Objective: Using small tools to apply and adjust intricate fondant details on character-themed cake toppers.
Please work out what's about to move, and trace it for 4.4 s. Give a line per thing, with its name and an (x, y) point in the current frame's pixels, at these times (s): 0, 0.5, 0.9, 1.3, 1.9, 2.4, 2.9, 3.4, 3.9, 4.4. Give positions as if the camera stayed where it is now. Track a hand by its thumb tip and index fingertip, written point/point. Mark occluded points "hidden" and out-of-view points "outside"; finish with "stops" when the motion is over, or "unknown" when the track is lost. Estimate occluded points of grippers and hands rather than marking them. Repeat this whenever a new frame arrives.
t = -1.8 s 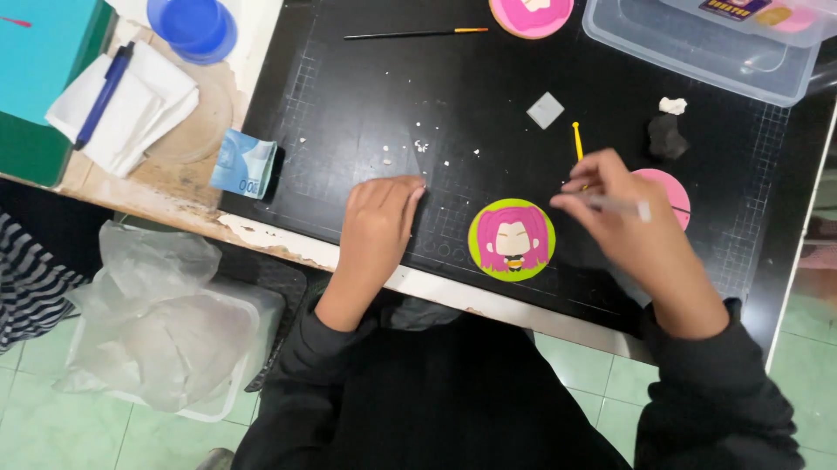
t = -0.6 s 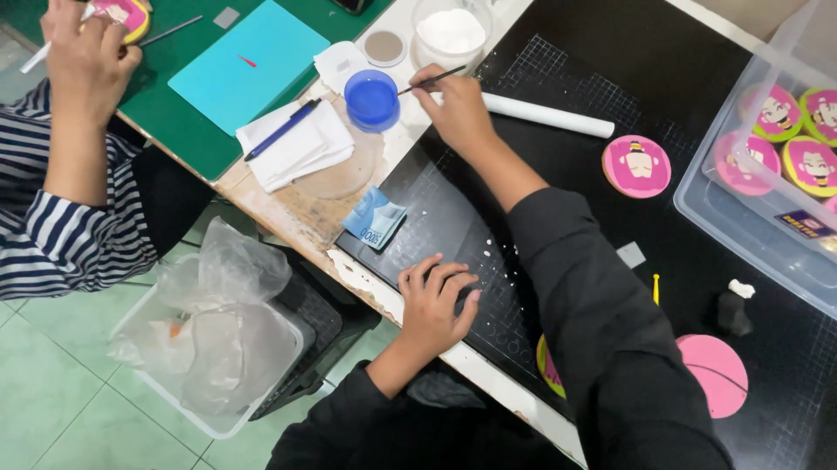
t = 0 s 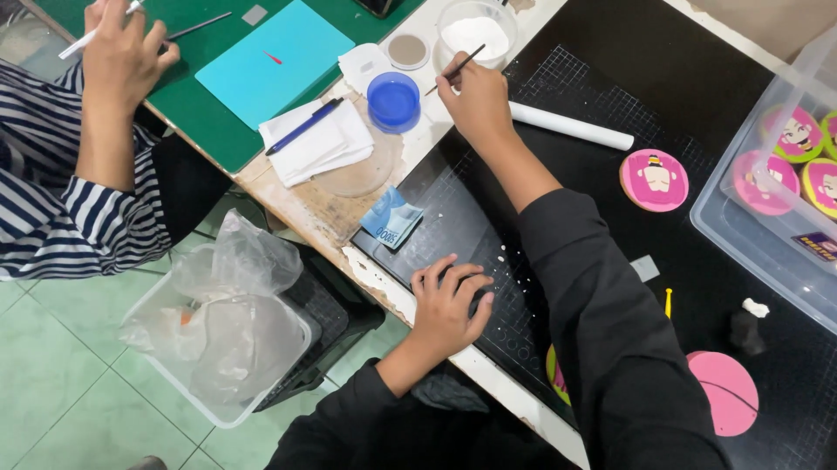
thin black paintbrush: (455, 69) (467, 79) (512, 97) (735, 375) (695, 414) (694, 417) (722, 434) (705, 429) (705, 431) outside
left hand: (487, 293)/(488, 282) (491, 291)/(489, 280) (489, 297)/(486, 287) (513, 331)/(509, 319) (565, 383)/(566, 374) (569, 382)/(569, 374) (568, 383)/(570, 374) (570, 385)/(569, 373) (569, 386)/(568, 375) (578, 396)/(569, 385)
right hand: (439, 78)/(447, 80) (449, 84)/(452, 88) (482, 98)/(483, 98) (716, 373)/(729, 377) (630, 388)/(654, 403) (633, 385)/(652, 400) (655, 392)/(678, 409) (643, 392)/(663, 403) (652, 392)/(670, 403) (743, 428)/(742, 432)

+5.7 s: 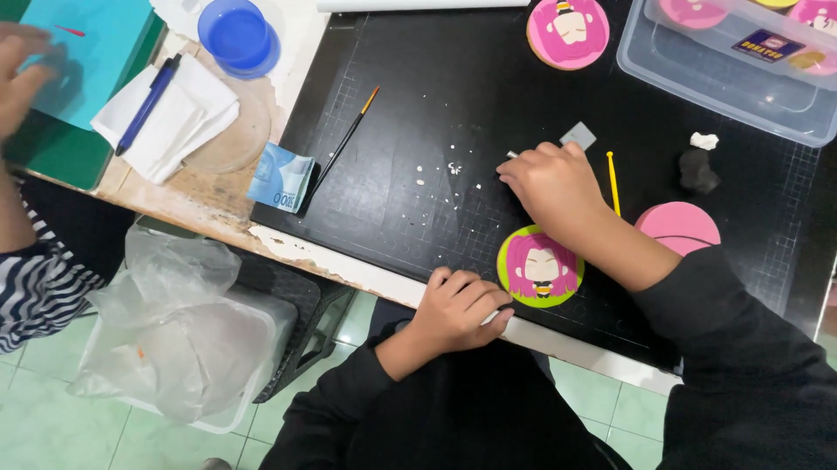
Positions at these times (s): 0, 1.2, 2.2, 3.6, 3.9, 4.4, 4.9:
white fondant crumbs: (447, 180) (447, 180) (447, 180) (429, 178) (420, 179) (424, 178) (420, 184)
left hand: (512, 311)/(508, 297) (514, 304)/(509, 294) (440, 264)/(416, 239) (379, 207)/(370, 200) (378, 205)/(364, 196) (370, 209)/(357, 200) (370, 233)/(382, 218)
right hand: (504, 176)/(506, 175) (507, 230)/(512, 225) (490, 227)/(504, 174) (432, 225)/(433, 147) (418, 235)/(422, 161) (419, 237)/(432, 174) (643, 168)/(623, 166)

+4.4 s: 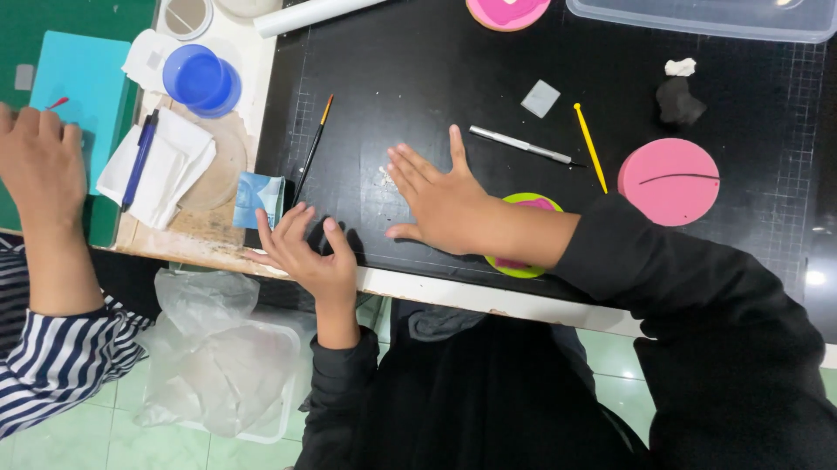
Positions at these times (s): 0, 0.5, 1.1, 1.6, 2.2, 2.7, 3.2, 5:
thin black fondant strand: (679, 175) (668, 179) (655, 183) (671, 185) (674, 186) (668, 180) (663, 175) (667, 191)
left hand: (330, 218)/(317, 212) (336, 241)/(345, 224) (441, 248)/(443, 232) (434, 245)/(430, 231) (423, 246)/(418, 240) (422, 246)/(416, 240) (418, 252)/(414, 246) (436, 417)/(460, 425)
right hand: (385, 235)/(390, 171) (589, 119)/(567, 122) (667, 190)/(673, 153) (619, 226)/(638, 179) (627, 221)/(643, 179) (618, 231)/(643, 181) (609, 216)/(636, 170) (621, 239)/(643, 195)

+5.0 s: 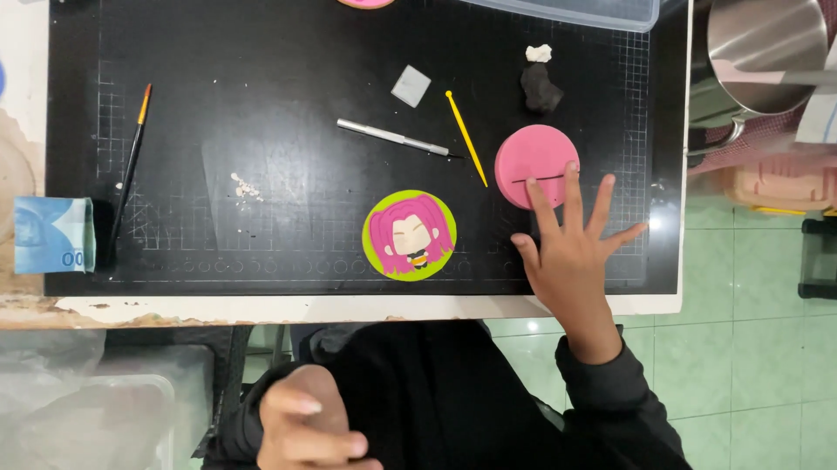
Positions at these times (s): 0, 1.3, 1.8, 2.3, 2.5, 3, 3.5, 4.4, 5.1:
silver craft knife: (400, 140) (400, 140) (400, 140) (395, 131) (483, 101) (580, 232) (565, 216) (563, 207) (559, 213)
left hand: outside (258, 356)/(206, 317) (257, 359)/(201, 321) (264, 345)/(209, 296) (262, 345)/(214, 304) (268, 295)/(249, 281) (267, 285)/(260, 249) (267, 286)/(261, 252) (275, 278)/(263, 266)
right hand: (510, 231)/(526, 185) (511, 236)/(532, 189) (528, 202)/(546, 141) (409, 136)/(410, 129) (468, 136)/(483, 106) (558, 215)/(569, 218) (550, 200)/(542, 196) (546, 194)/(540, 189) (540, 195)/(543, 192)

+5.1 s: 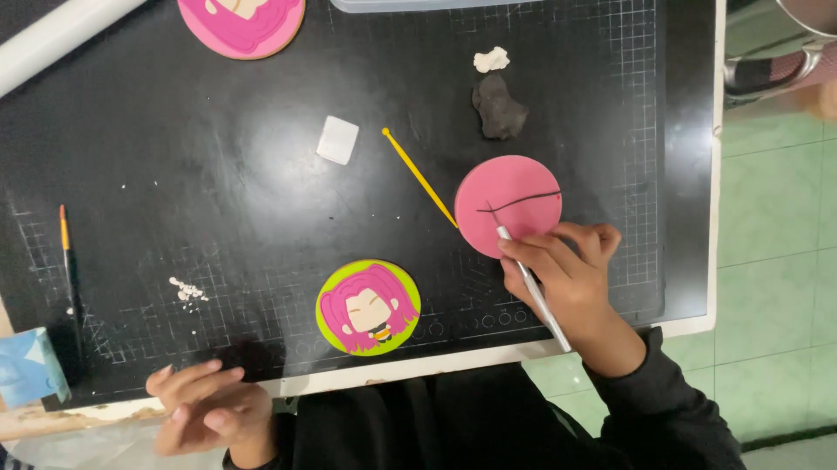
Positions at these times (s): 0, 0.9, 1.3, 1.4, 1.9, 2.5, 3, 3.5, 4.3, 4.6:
silver craft knife: (528, 277) (525, 293) (532, 284) (533, 283) (539, 323) (607, 306) (582, 206) (576, 216) stops
thin black fondant strand: (521, 200) (521, 200) (521, 200) (521, 200) (514, 215) (520, 207) (520, 207) (527, 216) (526, 222) (527, 223)
left hand: (205, 418)/(188, 411) (468, 274)/(479, 224) (467, 269)/(473, 223) (466, 268)/(472, 223) (469, 291)/(482, 241) (459, 293)/(453, 284) (260, 233)/(256, 264) (264, 345)/(272, 322) (255, 362)/(264, 327) (255, 367)/(263, 330)
right hand: (508, 247)/(508, 250) (494, 270)/(501, 250) (506, 270)/(506, 243) (507, 268)/(506, 242) (514, 301)/(503, 303) (570, 301)/(575, 301) (612, 222)/(580, 184) (488, 277)/(493, 225) (482, 303)/(489, 246) (485, 301)/(490, 246)

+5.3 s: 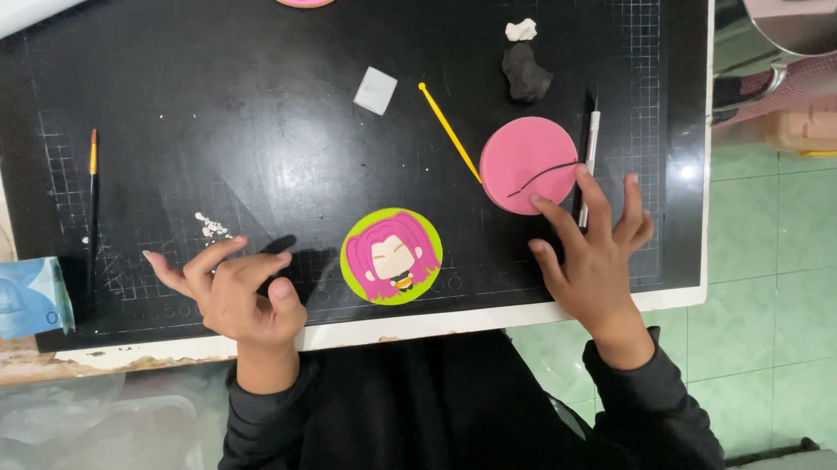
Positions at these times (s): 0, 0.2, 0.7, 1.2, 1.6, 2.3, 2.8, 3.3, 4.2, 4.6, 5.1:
thin black fondant strand: (541, 172) (543, 166) (539, 157) (541, 158) (537, 163) (524, 147) (516, 145) (516, 140) stops
left hand: (280, 279)/(287, 263) (279, 278)/(287, 264) (279, 279)/(287, 265) (278, 280)/(289, 265) (274, 281)/(287, 266) (404, 278)/(403, 255) (463, 200)/(482, 173) (473, 171)/(500, 160) (301, 226)/(332, 190) (239, 262)/(268, 240) (234, 265)/(261, 246)
right hand: (534, 234)/(535, 204) (521, 215)/(528, 180) (512, 240)/(517, 196) (514, 226)/(519, 190) (555, 204)/(531, 198) (541, 188)/(514, 150) (538, 201)/(509, 186) (544, 202)/(511, 198) (527, 220)/(516, 189) (526, 225)/(510, 190) (515, 221)/(511, 171)

